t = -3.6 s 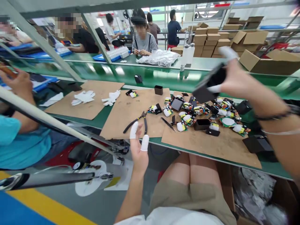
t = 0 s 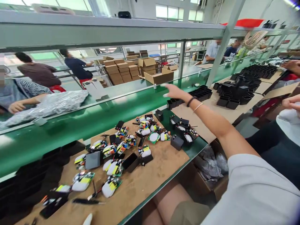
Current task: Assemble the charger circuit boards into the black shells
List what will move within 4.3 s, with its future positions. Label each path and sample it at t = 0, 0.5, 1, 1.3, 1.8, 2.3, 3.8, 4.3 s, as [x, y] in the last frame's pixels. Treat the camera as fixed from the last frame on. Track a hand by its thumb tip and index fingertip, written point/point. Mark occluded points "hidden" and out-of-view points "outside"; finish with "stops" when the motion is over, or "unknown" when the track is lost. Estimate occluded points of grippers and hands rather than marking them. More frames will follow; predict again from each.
single black shell: hidden hidden hidden hidden outside outside [142, 206] [142, 207]
circuit board with white pad and plug cap: hidden hidden hidden hidden hidden [134, 170] [134, 170] [144, 161]

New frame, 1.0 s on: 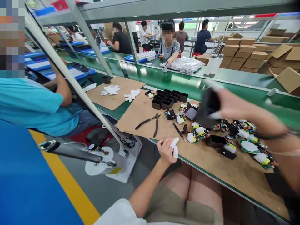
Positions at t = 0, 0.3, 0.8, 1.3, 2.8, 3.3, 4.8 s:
bunch of black shells: hidden [135, 108] [150, 104] stops
single black shell: hidden hidden [149, 113] [174, 142] [204, 173] [204, 173] hidden
circuit board with white pad and plug cap: hidden hidden hidden [234, 154] [234, 154] [235, 155] [260, 178]
left hand: [174, 147]/[178, 138] [175, 147]/[178, 142] [176, 146]/[180, 139] [180, 146]/[166, 131] [214, 183]/[207, 158] [213, 183]/[207, 157] unknown

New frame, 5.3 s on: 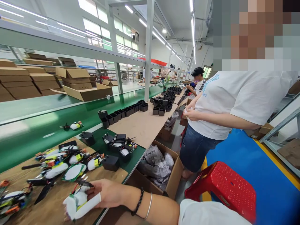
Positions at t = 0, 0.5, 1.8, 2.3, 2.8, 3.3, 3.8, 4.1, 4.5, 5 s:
circuit board with white pad and plug cap: [78, 199] [79, 200] [101, 179] stops
circuit board with white pad and plug cap: [75, 126] [75, 126] [75, 126] [62, 127] [47, 129] [97, 166] [85, 170] [73, 174] [71, 224] [84, 223]
right hand: [67, 205]/[78, 194] outside/[73, 202] [3, 154]/[15, 148] outside [20, 146]/[18, 137] [95, 172]/[92, 171] [86, 193]/[84, 187] [50, 206]/[65, 191] outside outside

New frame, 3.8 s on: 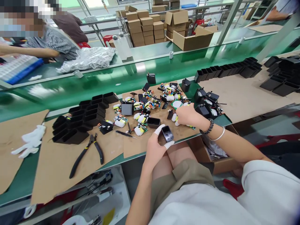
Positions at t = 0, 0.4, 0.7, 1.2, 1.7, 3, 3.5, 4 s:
single black shell: [166, 135] [166, 134] [170, 135] [175, 137] [177, 139] [177, 142] [176, 141] [168, 134]
circuit board with white pad and plug cap: [184, 107] [181, 105] [182, 134] [188, 143] [193, 146] [190, 152] [183, 147] [177, 134]
left hand: [172, 141]/[164, 125] [174, 141]/[164, 125] [176, 143]/[168, 126] [177, 143]/[176, 127] [176, 146]/[177, 128] [179, 146]/[178, 131] [177, 144]/[176, 130] [170, 139]/[167, 126]
right hand: [178, 122]/[178, 118] [172, 116]/[175, 113] [172, 143]/[174, 129] [181, 145]/[179, 128] [182, 149]/[180, 129] [184, 146]/[179, 133] [179, 151]/[176, 126] [174, 137]/[174, 120]

